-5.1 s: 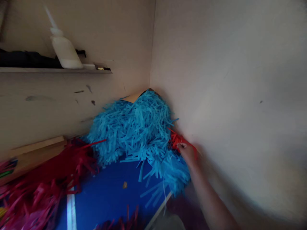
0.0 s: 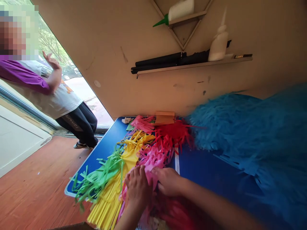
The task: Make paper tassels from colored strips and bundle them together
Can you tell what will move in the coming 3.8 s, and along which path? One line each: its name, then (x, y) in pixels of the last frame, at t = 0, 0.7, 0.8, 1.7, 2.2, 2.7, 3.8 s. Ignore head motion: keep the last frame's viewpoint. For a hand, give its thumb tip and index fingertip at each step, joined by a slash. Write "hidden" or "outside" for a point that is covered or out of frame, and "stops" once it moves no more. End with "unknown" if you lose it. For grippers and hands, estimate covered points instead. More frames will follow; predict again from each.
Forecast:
pink fringed paper sheet: (151, 176) (139, 148) (144, 149) (187, 155) (200, 165) (193, 173) (197, 174)
left hand: (146, 175)/(144, 167) (146, 114)/(145, 121) (150, 117)/(149, 124) (175, 162)/(182, 158) (197, 174)/(203, 176) (163, 172)/(173, 162) (191, 168)/(188, 171)
right hand: (157, 185)/(149, 171) (155, 179)/(160, 181) (157, 176)/(159, 177) (184, 158)/(179, 151) (218, 184)/(211, 176) (207, 181)/(204, 183) (208, 169)/(210, 174)

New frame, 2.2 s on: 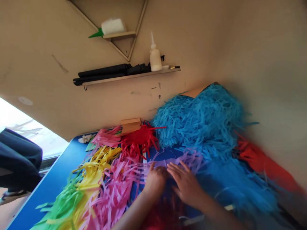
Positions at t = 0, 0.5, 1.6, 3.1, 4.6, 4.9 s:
pink fringed paper sheet: (166, 166) (163, 176) (167, 175) (165, 169) stops
left hand: (163, 177)/(169, 175) (130, 189)/(140, 173) (159, 172)/(157, 176) (158, 171)/(158, 174) (157, 174)/(160, 176) (157, 173)/(155, 176)
right hand: (177, 179)/(172, 174) (171, 180)/(170, 182) (173, 168)/(175, 171) (174, 167)/(175, 170) (172, 168)/(172, 169) (174, 166)/(175, 167)

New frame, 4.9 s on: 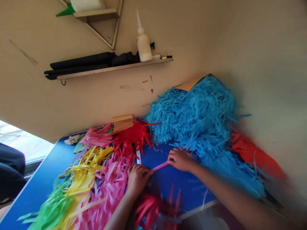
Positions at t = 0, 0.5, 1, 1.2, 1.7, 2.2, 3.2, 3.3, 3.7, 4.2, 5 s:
pink fringed paper sheet: (160, 167) (160, 166) (158, 167) (158, 169) (159, 170) (160, 170) (157, 194) (152, 198) (150, 207) (152, 201) (155, 194)
left hand: (151, 171)/(150, 174) (150, 171)/(152, 170) (154, 169)/(155, 172) (152, 173)/(155, 171) (151, 175)/(151, 176) (152, 175)/(155, 171) (143, 180)/(148, 179) (140, 184)/(143, 182) (142, 193)/(144, 189) unknown
right hand: (168, 162)/(169, 163) (167, 161)/(166, 162) (159, 166)/(160, 165) (161, 165)/(162, 168) (167, 165)/(168, 166) (168, 163)/(169, 163) (146, 182)/(150, 181) (143, 185)/(147, 184) (141, 183)/(144, 183) (158, 146)/(156, 148) (157, 185)/(155, 183)

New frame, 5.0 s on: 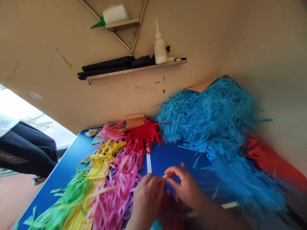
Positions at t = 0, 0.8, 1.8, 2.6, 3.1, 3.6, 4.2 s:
pink fringed paper sheet: (165, 187) (167, 188) (175, 191) hidden hidden (172, 191) (159, 200)
left hand: (161, 181)/(164, 184) (164, 185)/(165, 183) (171, 183)/(172, 185) unknown
right hand: (167, 178)/(165, 176) (168, 181)/(168, 184) (172, 181)/(174, 184) (265, 145)/(270, 143) (261, 143)/(265, 142) (219, 165)/(217, 170) (159, 182)/(159, 188)

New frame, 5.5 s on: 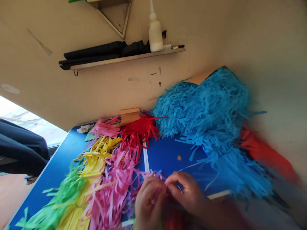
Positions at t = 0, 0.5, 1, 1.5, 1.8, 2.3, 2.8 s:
pink fringed paper sheet: (159, 192) (162, 193) (161, 193) (166, 197) (168, 197) (160, 199) (161, 201)
left hand: (163, 189)/(166, 191) (167, 189)/(168, 191) (165, 186)/(167, 187) (165, 183)/(163, 183) (166, 184)/(165, 185) (161, 178)/(159, 178) (165, 183)/(162, 183)
right hand: (169, 183)/(165, 187) (171, 184)/(169, 188) (171, 182)/(168, 184) (170, 176)/(167, 176) (167, 179)/(166, 182) (168, 177)/(164, 177) (165, 191)/(159, 169)

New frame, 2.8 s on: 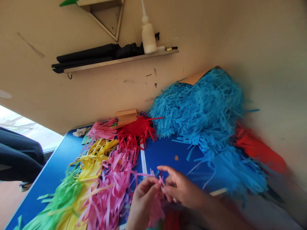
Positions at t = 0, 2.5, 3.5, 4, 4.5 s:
pink fringed paper sheet: (157, 202) (153, 191) stops
yellow fringed paper sheet: (90, 171) (58, 194) (46, 173) (115, 198) (159, 157)
left hand: (161, 183)/(159, 184) (72, 179)/(72, 182) (77, 130)/(78, 133) (125, 165)/(127, 165) (154, 163)/(159, 165)
right hand: (161, 192)/(156, 170) (190, 160)/(187, 154) (173, 177)/(169, 170) unknown

